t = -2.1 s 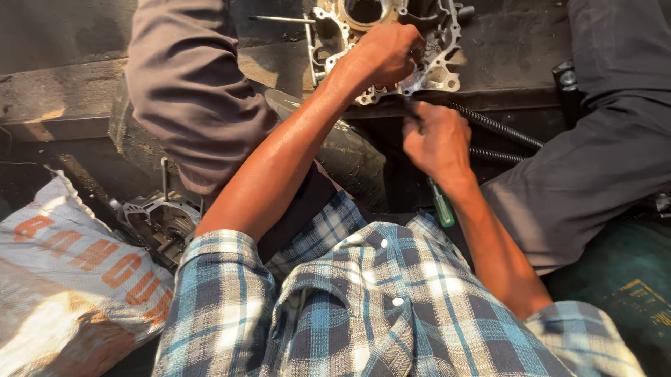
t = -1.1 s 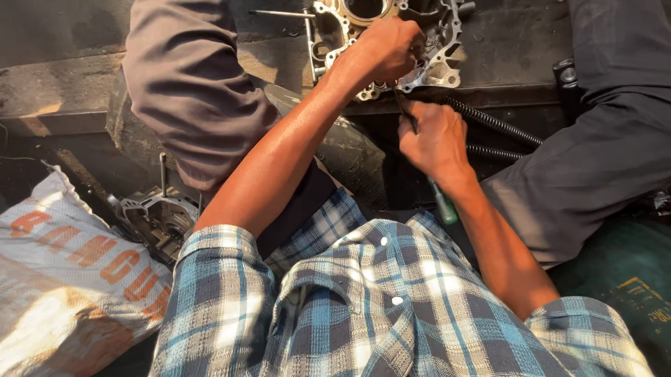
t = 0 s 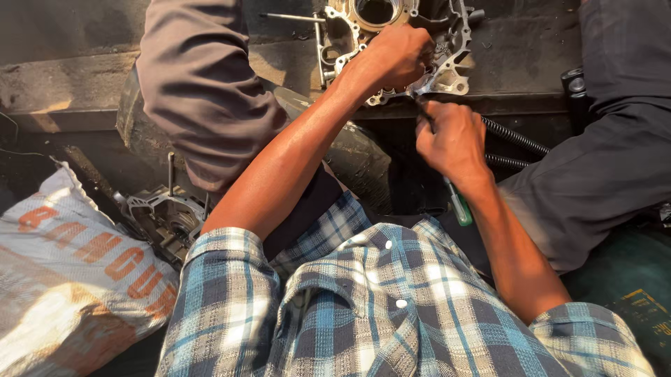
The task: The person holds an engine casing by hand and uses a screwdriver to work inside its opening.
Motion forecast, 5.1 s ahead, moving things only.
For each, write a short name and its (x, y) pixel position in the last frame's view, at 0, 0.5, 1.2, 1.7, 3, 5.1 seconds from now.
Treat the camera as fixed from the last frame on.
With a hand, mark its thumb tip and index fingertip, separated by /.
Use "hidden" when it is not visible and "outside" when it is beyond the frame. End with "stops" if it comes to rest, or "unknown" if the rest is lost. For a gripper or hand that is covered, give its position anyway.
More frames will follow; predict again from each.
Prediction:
green-handled screwdriver: (439, 160) (444, 161) (436, 164) (452, 160) (443, 167) (421, 166)
left hand: (416, 63)/(423, 56) (419, 61)/(420, 56) (422, 57)/(417, 57) (418, 59)/(420, 53) (386, 9)/(388, 9) (402, 22)/(417, 9)
right hand: (422, 118)/(428, 119) (422, 122)/(425, 109) (416, 122)/(421, 116) (432, 113)/(437, 103) (429, 123)/(431, 104) (403, 121)/(403, 107)

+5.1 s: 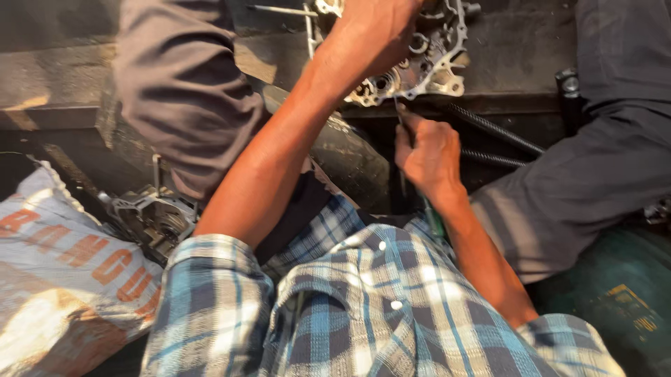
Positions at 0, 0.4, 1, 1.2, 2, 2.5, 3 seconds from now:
green-handled screwdriver: (418, 171) (442, 169) (436, 173) (430, 171) (458, 171) (481, 156) (483, 160)
left hand: (400, 26)/(416, 13) (402, 18)/(416, 11) (398, 26)/(419, 9) (401, 32)/(416, 12) (415, 32)/(427, 21) (413, 37)/(430, 21) (410, 38)/(431, 21)
right hand: (401, 125)/(401, 111) (433, 124)/(430, 109) (417, 129)/(418, 118) (412, 132)/(411, 118) (434, 138)/(430, 111) (448, 135)/(427, 109) (447, 139)/(429, 114)

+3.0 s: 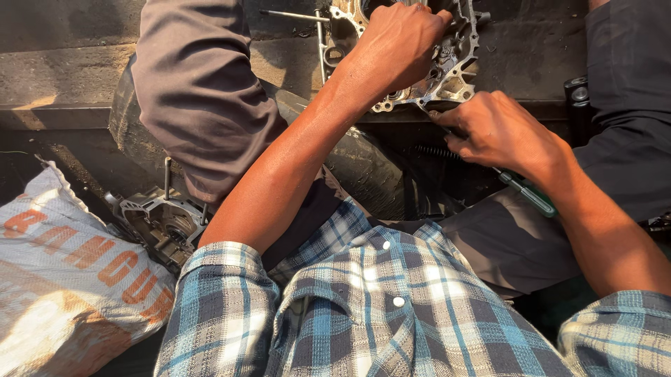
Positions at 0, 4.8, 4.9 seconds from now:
green-handled screwdriver: (488, 160) (423, 169) (436, 169)
left hand: (414, 38)/(436, 20) (412, 28)/(435, 3) (414, 27)/outside
right hand: (451, 139)/(434, 115) (403, 138)/(404, 117) (418, 128)/(418, 106)

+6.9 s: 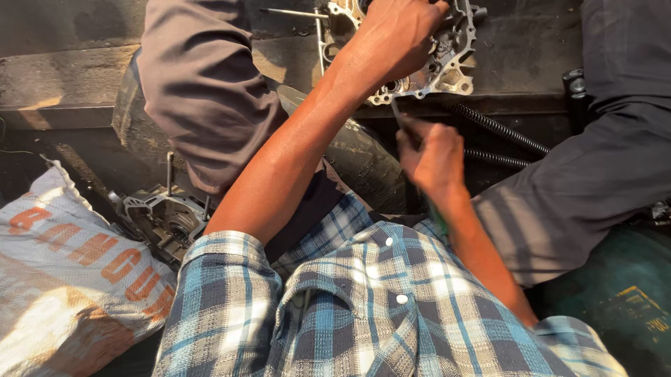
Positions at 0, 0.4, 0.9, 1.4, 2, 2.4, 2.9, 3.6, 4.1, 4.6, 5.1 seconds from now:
green-handled screwdriver: (419, 170) (417, 167) (434, 168) (461, 159) (468, 155) (470, 156) (431, 168) (430, 166) (438, 169) (448, 168) (445, 173)
left hand: (417, 34)/(437, 11) (418, 33)/(439, 12) (419, 37)/(437, 11) (416, 25)/(437, 6) (419, 31)/(430, 19) (420, 29)/(439, 12) (426, 31)/(438, 17) (427, 30)/(435, 21) (421, 34)/(431, 17) (426, 33)/(428, 27) (421, 36)/(429, 22)
right hand: (401, 135)/(404, 120) (408, 135)/(411, 118) (424, 135)/(432, 105) (440, 125)/(436, 102) (450, 120)/(446, 86) (456, 121)/(448, 85) (417, 132)/(416, 123) (416, 129)/(412, 114) (417, 136)/(419, 120) (427, 126)/(429, 107) (422, 136)/(424, 116)

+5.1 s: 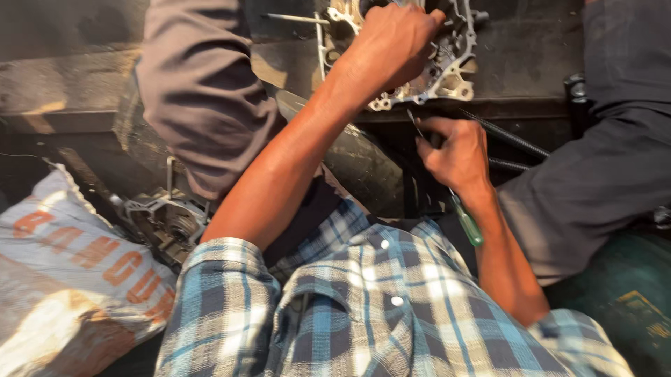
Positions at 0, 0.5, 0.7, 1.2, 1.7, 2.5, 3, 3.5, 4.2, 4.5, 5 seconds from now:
green-handled screwdriver: (445, 178) (438, 176) (436, 175) (429, 172) (427, 174) (455, 161) (455, 170) (450, 173) (473, 147) (460, 146) (477, 132)
right hand: (422, 142)/(424, 122) (420, 130)/(422, 114) (419, 131)/(421, 115) (411, 131)/(411, 114) (401, 136)/(403, 120) (423, 128)/(413, 111) (413, 140)/(401, 123) (412, 145)/(400, 128) (433, 126)/(419, 114) (423, 125)/(405, 109) (436, 124)/(409, 102)

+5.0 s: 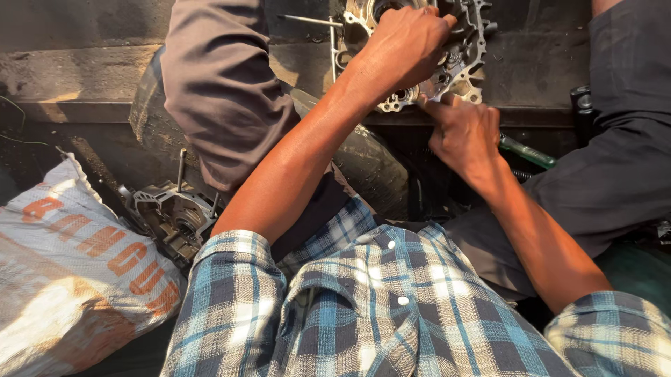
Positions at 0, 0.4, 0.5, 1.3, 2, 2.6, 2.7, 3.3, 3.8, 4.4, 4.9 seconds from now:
green-handled screwdriver: (484, 133) (472, 143) (484, 139) (483, 138) (479, 143) (443, 158) (445, 158) (435, 160) (443, 155) (482, 134) (476, 147)
right hand: (444, 124)/(418, 101) (433, 132)/(411, 116) (439, 122)/(418, 103) (439, 123)/(418, 105) (433, 132)/(413, 115) (424, 128)/(427, 121) (426, 125)/(429, 120) (411, 128)/(413, 127) (419, 124)/(414, 123) (441, 124)/(419, 106) (439, 128)/(421, 115)

